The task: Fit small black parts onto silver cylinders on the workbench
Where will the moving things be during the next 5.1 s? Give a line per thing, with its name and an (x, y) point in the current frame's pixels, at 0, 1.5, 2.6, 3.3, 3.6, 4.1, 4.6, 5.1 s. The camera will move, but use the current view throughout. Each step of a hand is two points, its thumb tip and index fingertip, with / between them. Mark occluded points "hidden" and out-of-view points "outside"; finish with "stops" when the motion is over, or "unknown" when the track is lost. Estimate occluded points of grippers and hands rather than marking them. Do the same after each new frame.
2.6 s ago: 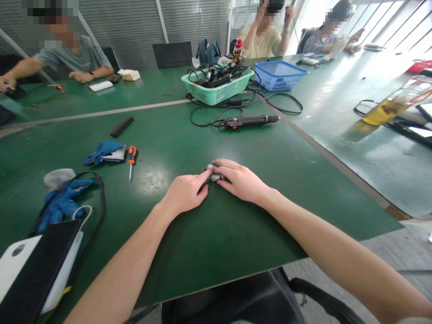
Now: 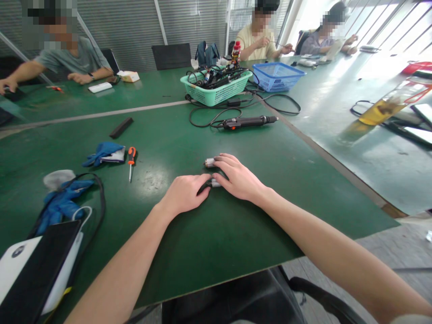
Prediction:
left hand: (207, 188)/(211, 180) (207, 189)/(205, 189) stops
right hand: (215, 176)/(210, 165) (212, 191)/(210, 184) (213, 190)/(211, 185) stops

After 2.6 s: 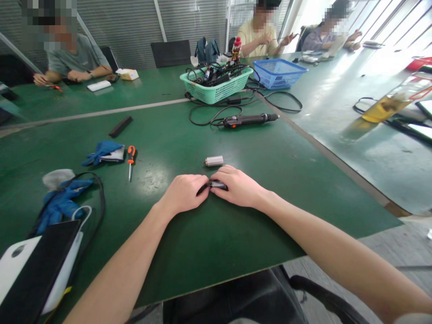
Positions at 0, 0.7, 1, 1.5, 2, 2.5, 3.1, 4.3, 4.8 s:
silver cylinder with dark tip: (217, 184) (217, 185) (217, 184) (218, 184) (218, 184) (219, 183) (219, 183) hidden (300, 151)
right hand: (213, 189)/(211, 184) (214, 189)/(211, 184) (214, 189)/(212, 184) (214, 189)/(212, 183) (216, 189)/(213, 183) (217, 188)/(214, 183) (217, 188)/(214, 183) (225, 188)/(219, 188) (294, 152)/(290, 148)

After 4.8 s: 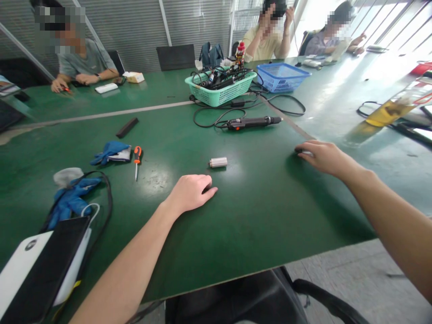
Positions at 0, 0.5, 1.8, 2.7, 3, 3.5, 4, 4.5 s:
silver cylinder: (218, 163) (218, 163) (218, 180) stops
right hand: (298, 154)/(295, 150) (293, 152)/(292, 141) (216, 185)/(210, 180) stops

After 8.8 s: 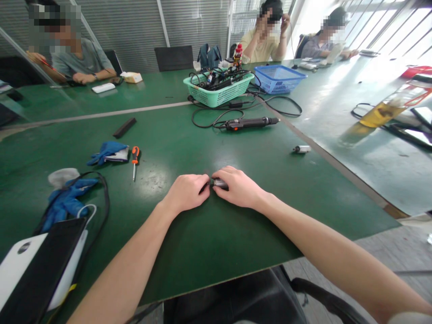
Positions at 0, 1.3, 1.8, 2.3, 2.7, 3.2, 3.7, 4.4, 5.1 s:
silver cylinder with dark tip: (302, 148) (302, 148) (302, 148) hidden hidden hidden hidden (213, 168) (216, 164)
silver cylinder: (219, 183) (219, 181) hidden hidden hidden hidden hidden (211, 162) (209, 164)
left hand: (207, 186)/(205, 188) (209, 185)/(206, 188) (212, 187)/(204, 186) (209, 187)/(205, 187) (209, 186)/(205, 186) (209, 187)/(204, 187) (192, 179)/(194, 180) (198, 176)/(198, 171) (198, 171)/(198, 169)
right hand: (216, 187)/(212, 181) (215, 186)/(211, 180) (223, 178)/(215, 177) unknown

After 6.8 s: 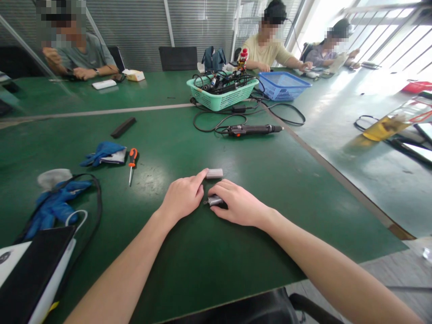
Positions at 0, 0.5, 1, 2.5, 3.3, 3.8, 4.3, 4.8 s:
silver cylinder with dark tip: (215, 201) (214, 200) (217, 192) stops
left hand: (201, 186)/(206, 170) (200, 187)/(206, 171) (201, 188)/(206, 183) (209, 198)/(206, 200) stops
right hand: (214, 207)/(210, 200) (214, 208)/(208, 199) (215, 198)/(212, 192) (217, 199)/(212, 193) stops

